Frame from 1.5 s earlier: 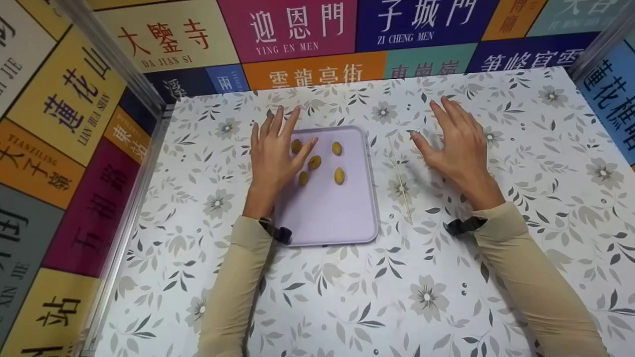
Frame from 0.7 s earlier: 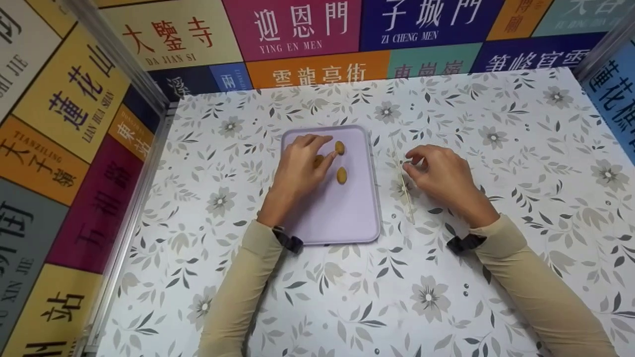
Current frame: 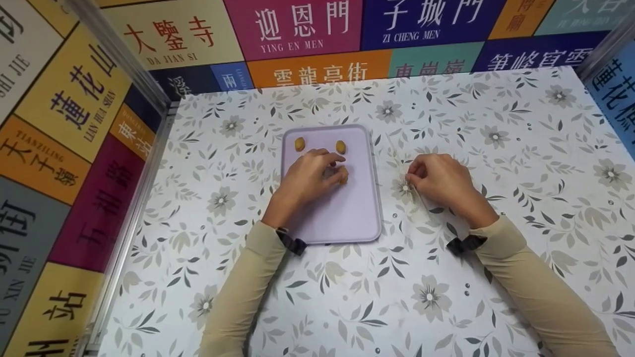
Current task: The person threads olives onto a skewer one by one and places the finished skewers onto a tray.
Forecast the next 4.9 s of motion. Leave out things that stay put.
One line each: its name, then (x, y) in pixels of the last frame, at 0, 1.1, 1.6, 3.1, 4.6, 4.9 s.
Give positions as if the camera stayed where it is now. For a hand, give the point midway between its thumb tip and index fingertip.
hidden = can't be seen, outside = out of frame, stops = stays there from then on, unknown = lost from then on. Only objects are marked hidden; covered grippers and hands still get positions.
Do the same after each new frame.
thin wooden skewer: (406, 180) (402, 160) (375, 161) (363, 160) (362, 152) (363, 152)
green olive: (343, 177) (339, 148) (333, 141) (336, 152) (303, 128) (305, 130)
left hand: (350, 164) (346, 144) (338, 137) (349, 146) (312, 121) (315, 123)
right hand: (414, 172) (423, 162) (403, 171) (401, 169) (403, 165) (405, 165)

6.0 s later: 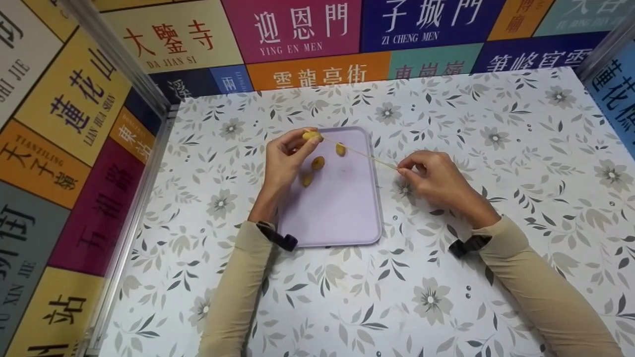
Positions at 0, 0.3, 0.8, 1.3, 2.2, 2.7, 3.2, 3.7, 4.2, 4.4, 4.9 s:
green olive: (312, 135) (313, 137) (316, 138) (321, 142) (326, 145) (331, 148) (335, 151) (339, 153) (343, 156) (345, 158) (350, 159)
left hand: (323, 130) (324, 132) (327, 134) (333, 137) (339, 139) (343, 142) (349, 146) (352, 149) (356, 152) (358, 153) (362, 155)

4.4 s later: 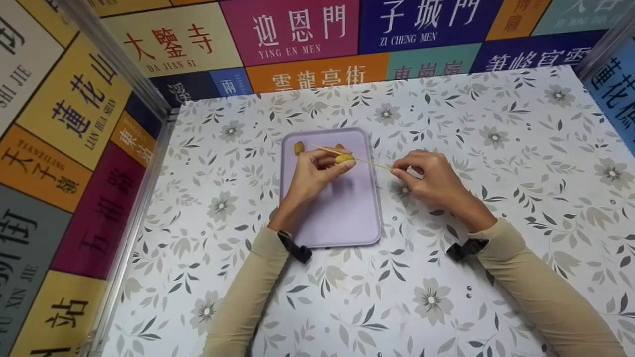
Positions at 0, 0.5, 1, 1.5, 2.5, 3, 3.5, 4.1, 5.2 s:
thin wooden skewer: (360, 160) (360, 161) (359, 161) (357, 161) (356, 161) (353, 162) (354, 150) (350, 150) (346, 151)
green olive: (344, 159) (349, 160) (353, 162) (356, 164) (362, 168) (365, 171) (356, 156) (338, 148) (347, 155)
left hand: (357, 154) (362, 156) (365, 159) (369, 160) (376, 165) (380, 169) (369, 154) (353, 144) (362, 150)

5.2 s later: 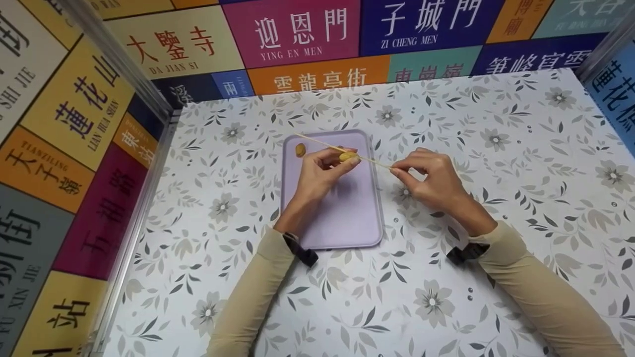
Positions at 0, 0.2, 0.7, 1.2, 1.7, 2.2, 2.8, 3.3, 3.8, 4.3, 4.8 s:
green olive: (348, 157) (351, 158) (356, 163) (362, 166) (368, 171) (365, 164) (375, 158) (377, 155) (376, 155) (375, 156) (372, 162)
green olive: (307, 183) (307, 183) (307, 183) (307, 183) (307, 183) (307, 183) (307, 183) (307, 183) (309, 184) (312, 167) (304, 145)
left hand: (363, 152) (365, 153) (370, 157) (375, 162) (382, 167) (378, 162) (376, 160) (329, 152) (318, 171) (321, 160) (312, 140)

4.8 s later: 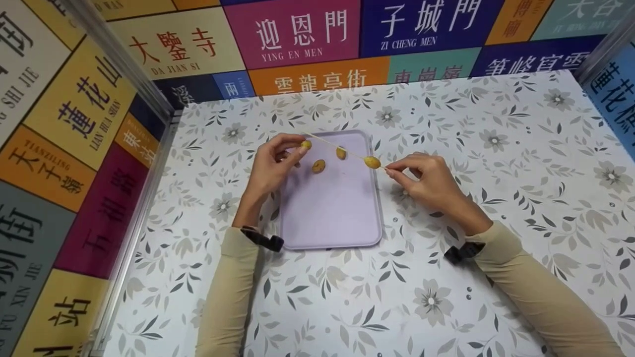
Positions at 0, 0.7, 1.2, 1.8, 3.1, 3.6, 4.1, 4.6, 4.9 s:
green olive: (305, 145) (294, 139) (293, 143) (298, 149) (307, 128) (301, 140) (309, 146) (319, 150) (327, 154)
left hand: (312, 140) (303, 134) (302, 138) (311, 145) (303, 123) (305, 133) (314, 139) (325, 145) (332, 149)

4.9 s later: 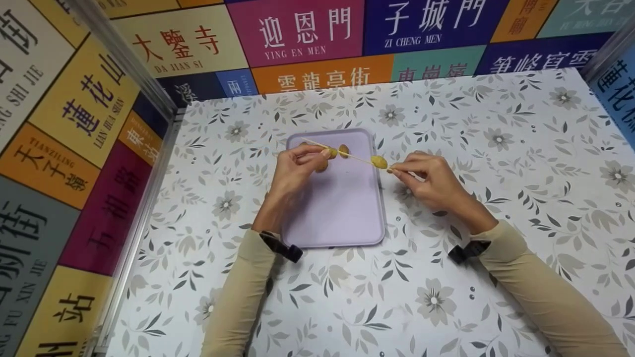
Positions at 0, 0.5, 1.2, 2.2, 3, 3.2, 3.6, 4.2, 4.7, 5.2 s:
green olive: (330, 153) (340, 158) (349, 162) (355, 166) (359, 155) (359, 155) (357, 158) stops
green olive: (321, 166) (321, 166) (321, 166) (321, 166) (321, 166) (322, 164) (323, 166) (315, 147) (300, 134) (296, 136)
left hand: (335, 148) (344, 152) (353, 157) (359, 161) (325, 153) (329, 158) (330, 162) (324, 143) (306, 129) (301, 128)

